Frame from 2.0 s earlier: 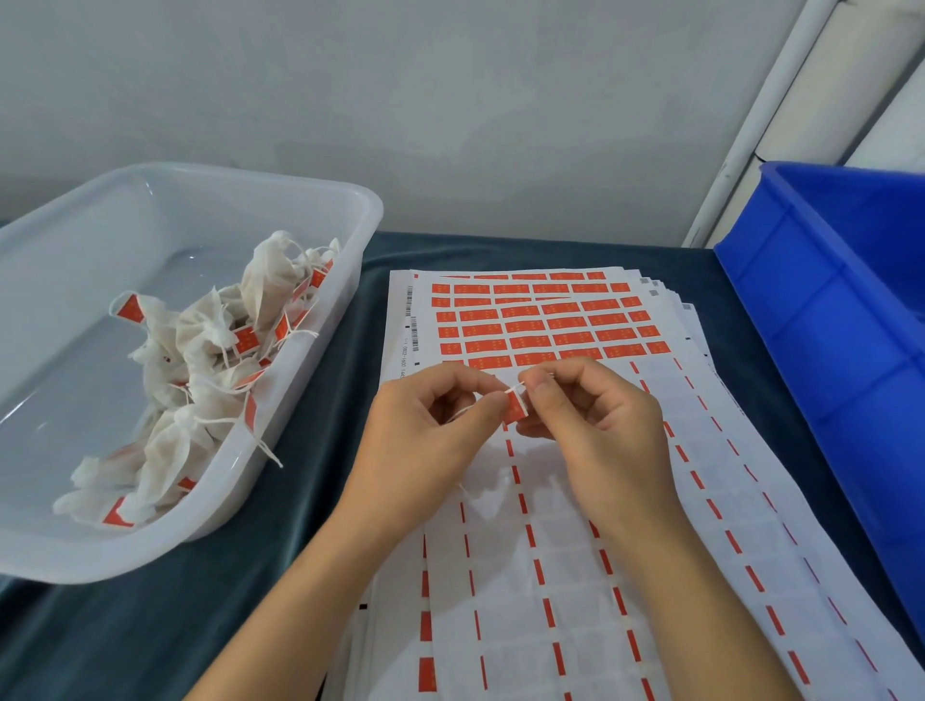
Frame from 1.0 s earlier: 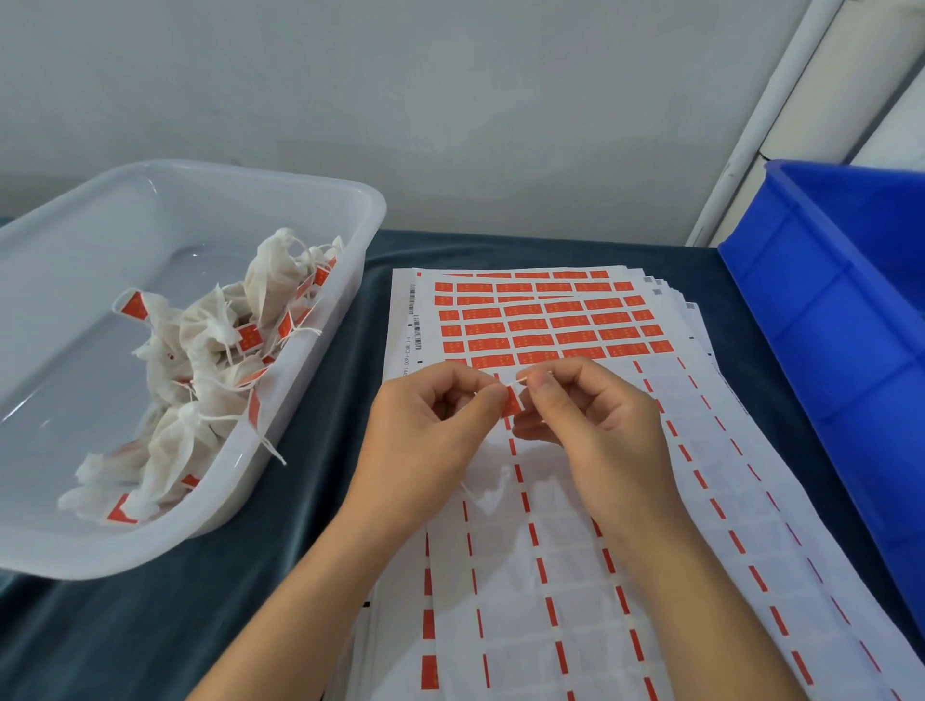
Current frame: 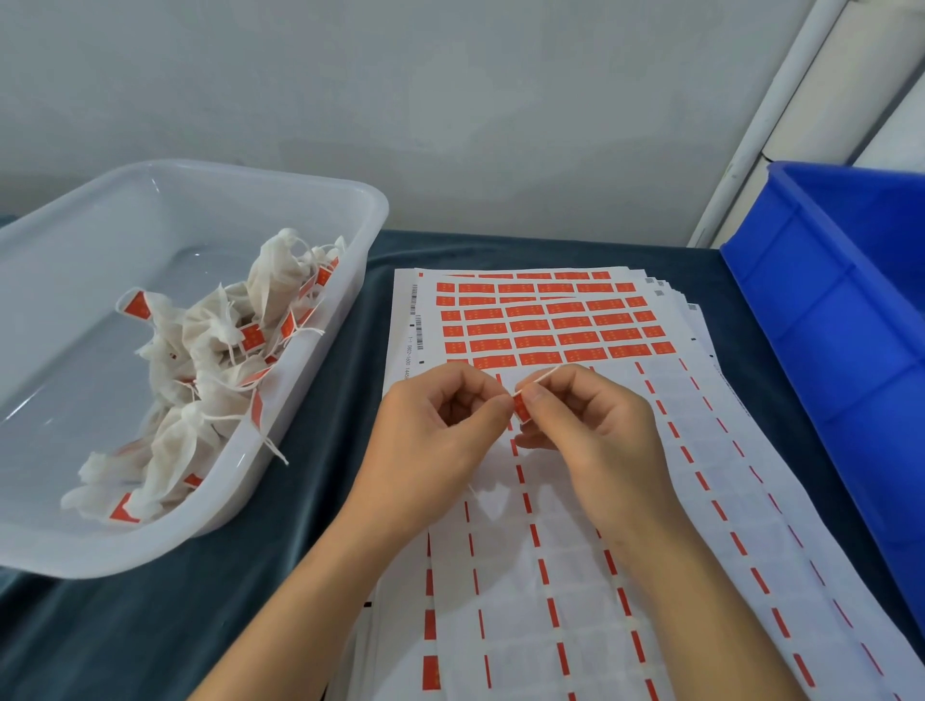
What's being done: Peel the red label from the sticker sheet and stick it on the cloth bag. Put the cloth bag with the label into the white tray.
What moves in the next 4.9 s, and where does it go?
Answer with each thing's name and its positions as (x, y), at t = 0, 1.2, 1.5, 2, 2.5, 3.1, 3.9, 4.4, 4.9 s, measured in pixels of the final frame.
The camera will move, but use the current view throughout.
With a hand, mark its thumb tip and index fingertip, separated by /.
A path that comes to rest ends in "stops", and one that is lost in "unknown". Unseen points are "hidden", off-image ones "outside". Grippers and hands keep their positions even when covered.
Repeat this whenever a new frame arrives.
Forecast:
white cloth drawstring bag: hidden (463, 425) (460, 439) (407, 450) (174, 448) (109, 493) stops
red sticker label: (520, 408) (512, 410) (517, 402) (431, 418) (296, 450) (117, 492) stops
left hand: (509, 393)/(513, 404) (503, 400)/(511, 409) (505, 437)/(495, 404) (413, 434)/(424, 379) (146, 448)/(172, 428) (375, 461)/(390, 418) (600, 516)/(604, 496) (663, 500)/(664, 449) (770, 525)/(773, 451)
right hand: (527, 389)/(515, 395) (516, 400)/(508, 402) (522, 388)/(520, 391) (421, 415)/(417, 400) (134, 427)/(145, 437) (328, 382)/(339, 384) (562, 460)/(561, 443) outside outside

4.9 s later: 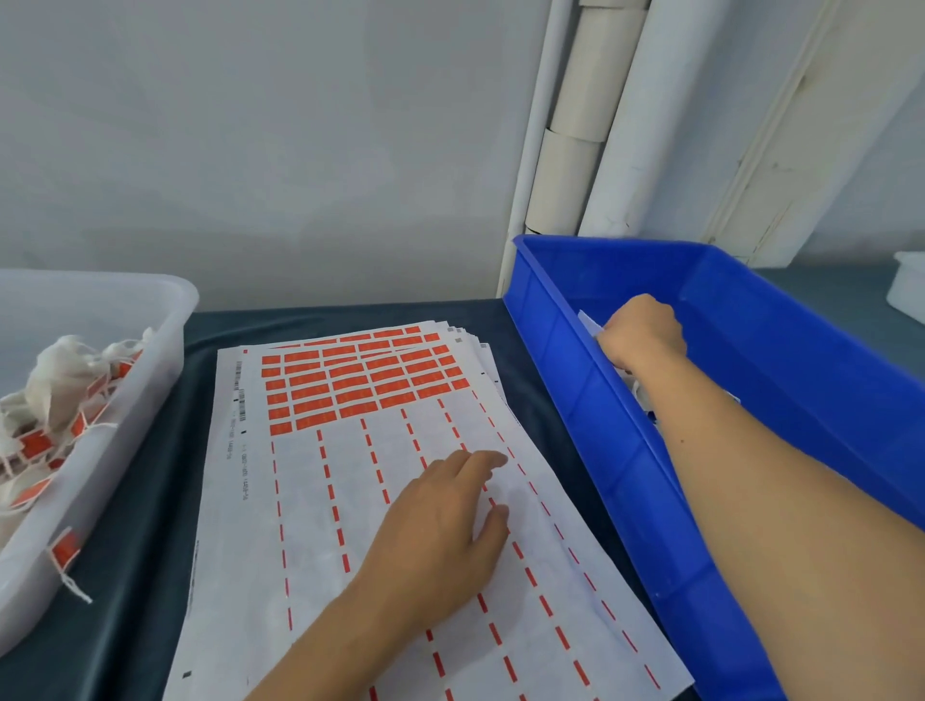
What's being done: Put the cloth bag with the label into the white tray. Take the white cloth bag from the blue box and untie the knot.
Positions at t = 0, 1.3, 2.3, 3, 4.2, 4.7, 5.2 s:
white cloth drawstring bag: (604, 341) (305, 458) (330, 476) (327, 488) (310, 463) (293, 442) (308, 464)
left hand: (511, 498)/(507, 445) (306, 433)/(314, 434) (356, 472)/(333, 499) (321, 448)/(324, 481) (316, 438)/(340, 465) (295, 412)/(325, 403) (347, 448)/(344, 472)
right hand: (610, 337)/(620, 338) (343, 419)/(338, 415) (408, 399)/(414, 400) (395, 396)/(391, 395) (348, 427)/(345, 424) (325, 450)/(330, 438) (328, 441)/(324, 437)

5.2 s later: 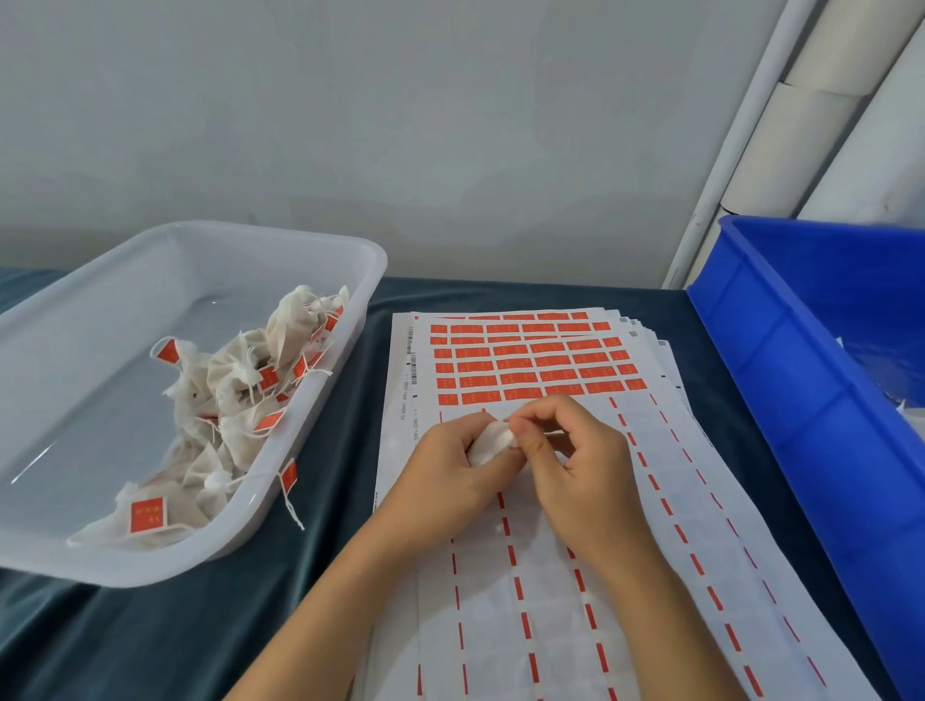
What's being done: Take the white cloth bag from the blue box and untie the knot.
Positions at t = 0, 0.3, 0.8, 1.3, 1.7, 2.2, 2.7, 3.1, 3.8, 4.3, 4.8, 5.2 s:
white cloth drawstring bag: (490, 444) (488, 445) (495, 435) (480, 425) (481, 428) (486, 425) (485, 423) (481, 430) (486, 434) (481, 441) stops
left hand: (527, 434)/(521, 459) (513, 436)/(513, 448) (519, 424)/(522, 429) (497, 411)/(506, 419) (503, 414)/(513, 423) (503, 414)/(512, 449) (496, 411)/(520, 434) (501, 415)/(519, 441) (514, 423)/(512, 434) (504, 413)/(521, 429) (498, 413)/(515, 413) (510, 420)/(528, 417)
right hand: (516, 424)/(512, 419) (521, 416)/(517, 416) (528, 415)/(514, 416) (507, 424)/(501, 429) (515, 420)/(514, 406) (517, 416)/(524, 409) (507, 439)/(512, 412) (509, 433)/(523, 416) (517, 439)/(526, 434) (555, 410)/(538, 423) (572, 392)/(541, 394) (537, 405)/(515, 434)

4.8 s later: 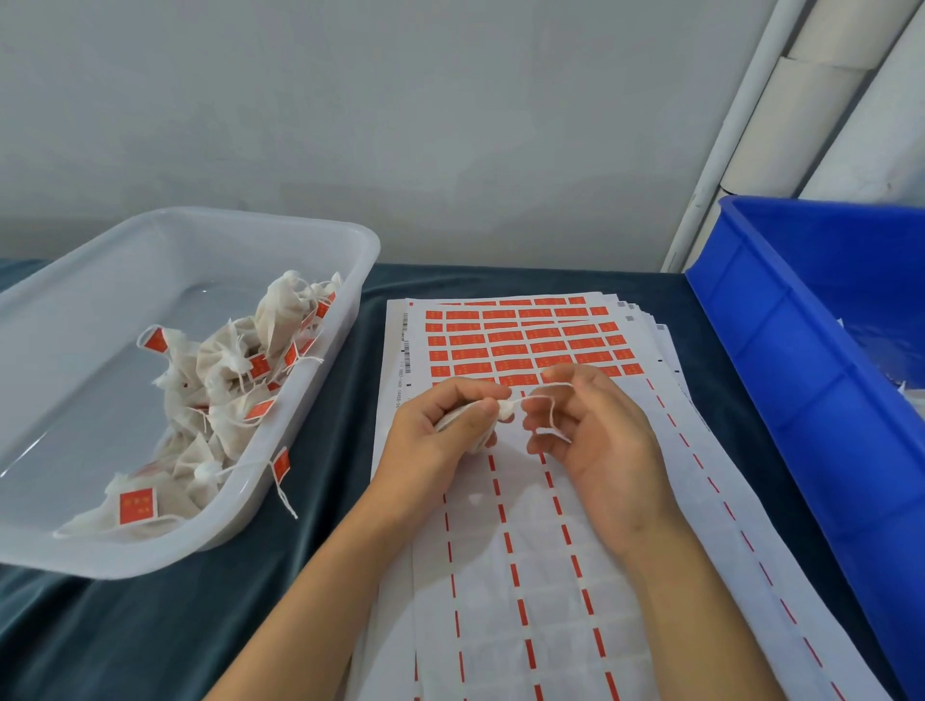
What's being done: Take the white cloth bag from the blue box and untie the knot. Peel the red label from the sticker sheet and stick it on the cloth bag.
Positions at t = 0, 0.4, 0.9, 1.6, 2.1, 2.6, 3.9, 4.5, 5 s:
white cloth drawstring bag: (474, 421) (474, 425) (486, 432) (489, 476) (482, 450) (432, 445) hidden hidden hidden
left hand: (494, 398)/(511, 398) (505, 406)/(524, 403) (514, 413)/(537, 417) (514, 423)/(518, 422) (483, 398)/(486, 386) (404, 395)/(406, 376) (411, 399)/(408, 394) (408, 398)/(409, 392) (440, 391)/(443, 374)
right hand: (568, 376)/(537, 379) (533, 390)/(511, 420) (551, 388)/(548, 437) (578, 372)/(563, 393) (599, 335)/(591, 341) (437, 373)/(472, 360) (430, 381)/(464, 375) (427, 385)/(450, 369) (442, 403)/(465, 374)

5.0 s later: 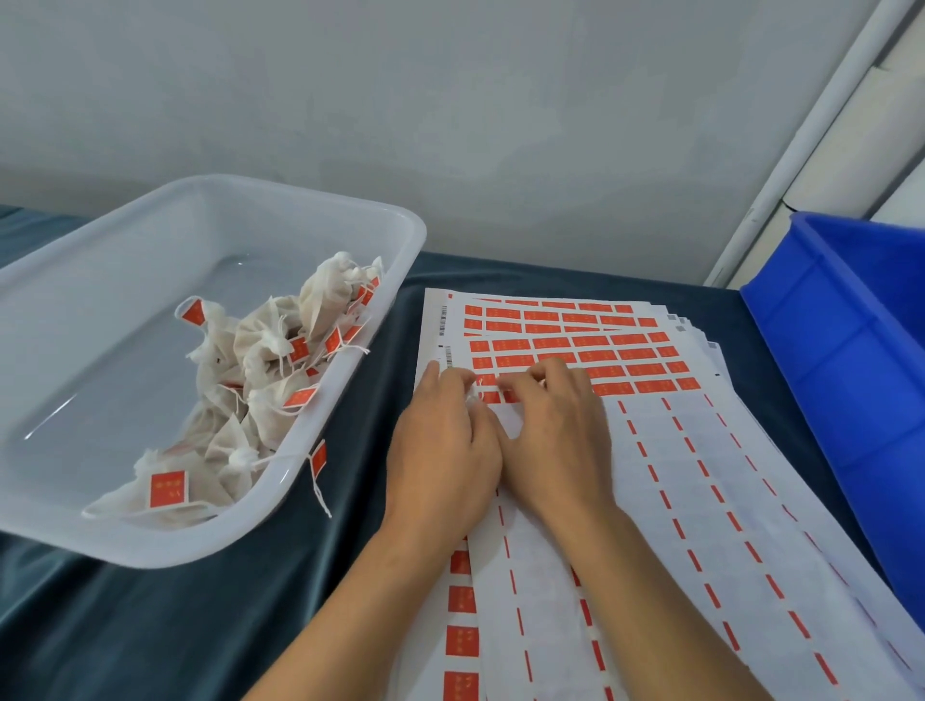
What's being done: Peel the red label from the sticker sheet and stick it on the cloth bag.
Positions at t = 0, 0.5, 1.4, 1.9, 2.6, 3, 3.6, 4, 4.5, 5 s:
left hand: (483, 393)/(486, 375) (471, 399)/(477, 374) (460, 405)/(470, 375) (460, 400)/(470, 372) (466, 407)/(474, 379) (464, 408)/(476, 377) (464, 407)/(476, 376) (464, 406)/(477, 376) (467, 410)/(470, 365) (476, 411)/(468, 364)
right hand: (479, 404)/(505, 375) (479, 397)/(504, 378) (481, 375)/(500, 380) (478, 373)/(504, 386) (487, 378)/(505, 382) (498, 377)/(505, 388) (492, 377)/(504, 392) (484, 380)/(505, 395) (494, 389)/(502, 381) (487, 388)/(502, 372)

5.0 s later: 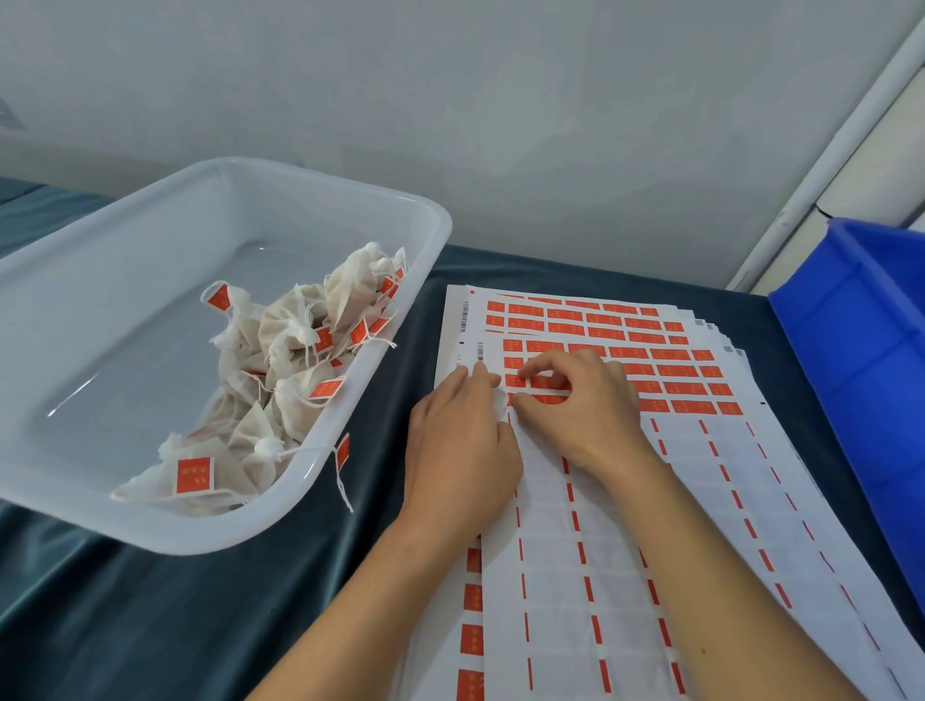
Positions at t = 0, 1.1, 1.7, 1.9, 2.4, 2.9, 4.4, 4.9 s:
red sticker label: (529, 400) (536, 402) (528, 390) (534, 381) (532, 372) (531, 379) (585, 358) (584, 399)
sticker sheet with red labels: (640, 517) (639, 515) (635, 501) (642, 498) (640, 495) (632, 493) (641, 502) (639, 514)
left hand: (496, 408)/(490, 361) (484, 406)/(494, 354) (509, 392)/(499, 345) (523, 378)/(504, 322) (519, 375)/(497, 314) (526, 378)/(510, 312) (515, 379)/(500, 320) (487, 390)/(488, 348)
right hand: (508, 386)/(523, 370) (503, 390)/(522, 392) (534, 374)/(538, 372) (532, 371)/(537, 368) (522, 369)/(529, 370) (521, 377)/(519, 378) (604, 341)/(589, 364) (613, 393)/(597, 395)

